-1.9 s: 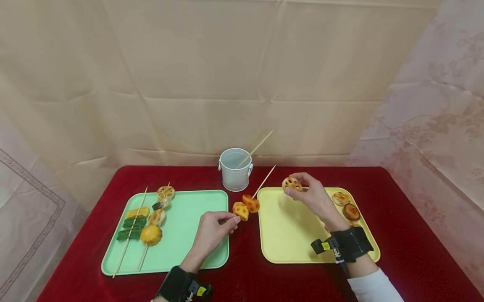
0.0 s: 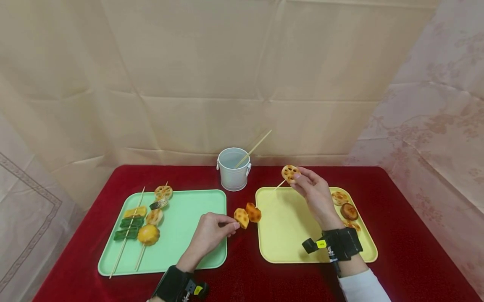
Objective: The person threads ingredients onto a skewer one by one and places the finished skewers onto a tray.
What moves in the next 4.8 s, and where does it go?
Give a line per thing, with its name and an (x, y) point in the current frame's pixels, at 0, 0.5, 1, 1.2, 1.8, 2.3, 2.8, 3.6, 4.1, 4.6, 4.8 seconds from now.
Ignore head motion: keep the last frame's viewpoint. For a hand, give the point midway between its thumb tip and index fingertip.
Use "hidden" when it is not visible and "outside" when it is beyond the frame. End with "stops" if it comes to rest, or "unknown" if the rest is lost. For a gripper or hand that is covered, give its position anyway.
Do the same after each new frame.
wooden skewer with two orange food pieces: (253, 211) (253, 211) (253, 210) (252, 209) (251, 209) (250, 208) (248, 207) (202, 212) (179, 218) (174, 224) (174, 225)
lotus root slice: (290, 174) (288, 175) (281, 180) (277, 182) (265, 193) (260, 197) (257, 195) (213, 198) (184, 202) (178, 206) (177, 208)
left hand: (240, 226) (240, 226) (239, 224) (239, 223) (239, 223) (239, 223) (237, 222) (193, 228) (177, 235) (173, 242) (171, 243)
right hand: (296, 171) (294, 172) (289, 175) (285, 177) (274, 187) (267, 195) (267, 193) (272, 188) stops

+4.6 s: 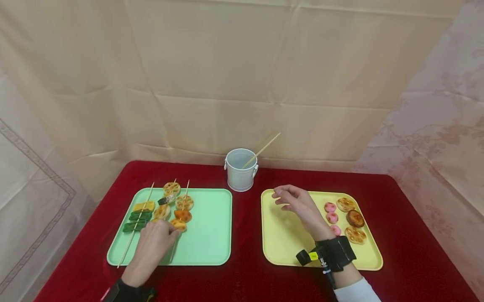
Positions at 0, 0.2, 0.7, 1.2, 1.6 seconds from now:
left hand: (178, 237) (177, 239) (201, 205) (227, 184) (228, 185)
right hand: (277, 191) (276, 192) (277, 192) (276, 191) (270, 171)

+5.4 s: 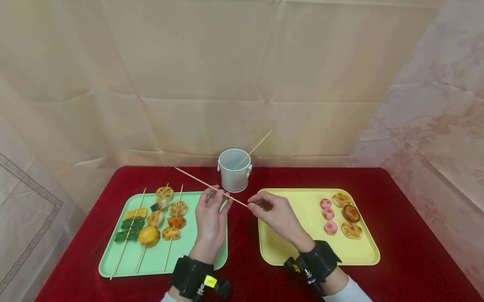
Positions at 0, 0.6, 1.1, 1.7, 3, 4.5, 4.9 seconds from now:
thin wooden skewer: (213, 187) (221, 179) (224, 174) (221, 177) (235, 189) (242, 202) (243, 204)
round pink food piece: (330, 227) (330, 227) (330, 225) (329, 223) (289, 179) (275, 179) (271, 180)
left hand: (221, 188) (234, 192) (227, 192) (217, 195) (224, 204) (230, 213) (233, 216)
right hand: (250, 205) (245, 213) (292, 200) (324, 221) (289, 174) (274, 175) (271, 177)

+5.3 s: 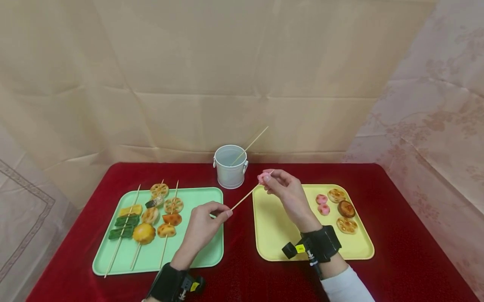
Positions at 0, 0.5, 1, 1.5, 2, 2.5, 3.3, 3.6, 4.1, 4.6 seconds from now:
round pink food piece: (264, 179) (253, 188) (242, 198) (237, 203) (237, 202) (238, 202) (235, 203) stops
right hand: (265, 175) (252, 184) (242, 195) (237, 199) (236, 200) (237, 200) (290, 185) (314, 191) (321, 206) (323, 207)

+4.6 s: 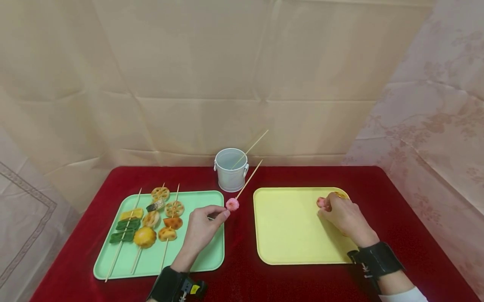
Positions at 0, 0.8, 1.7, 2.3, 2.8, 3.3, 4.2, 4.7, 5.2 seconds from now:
thin wooden skewer: (240, 194) (240, 193) (244, 195) (239, 201) (244, 204) stops
round pink food piece: (232, 205) (233, 204) (236, 206) (230, 209) (231, 213) (232, 214) (237, 213) stops
round pink food piece: (326, 206) (298, 193) (279, 187) (277, 181) (280, 179) (280, 178) (268, 184) (252, 197) (247, 203)
right hand: (324, 209) (296, 190) (276, 185) (276, 180) (282, 175) (282, 174) (268, 182) (252, 195) (246, 201)

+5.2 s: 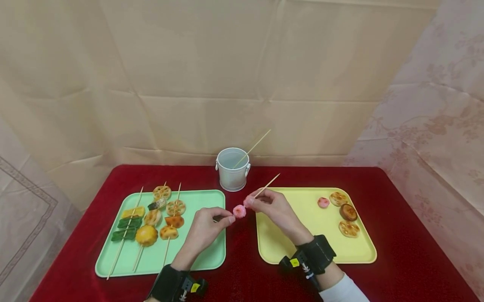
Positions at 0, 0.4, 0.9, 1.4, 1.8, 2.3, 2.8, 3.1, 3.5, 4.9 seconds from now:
round pink food piece: (323, 202) (323, 202) (323, 202) (323, 202) (323, 202) (323, 202) (324, 199) (320, 197) (304, 192) (290, 180)
right hand: (248, 200) (256, 193) (283, 183) (314, 185) (321, 192) (321, 199) (322, 202) (317, 195) (301, 190) (289, 175)

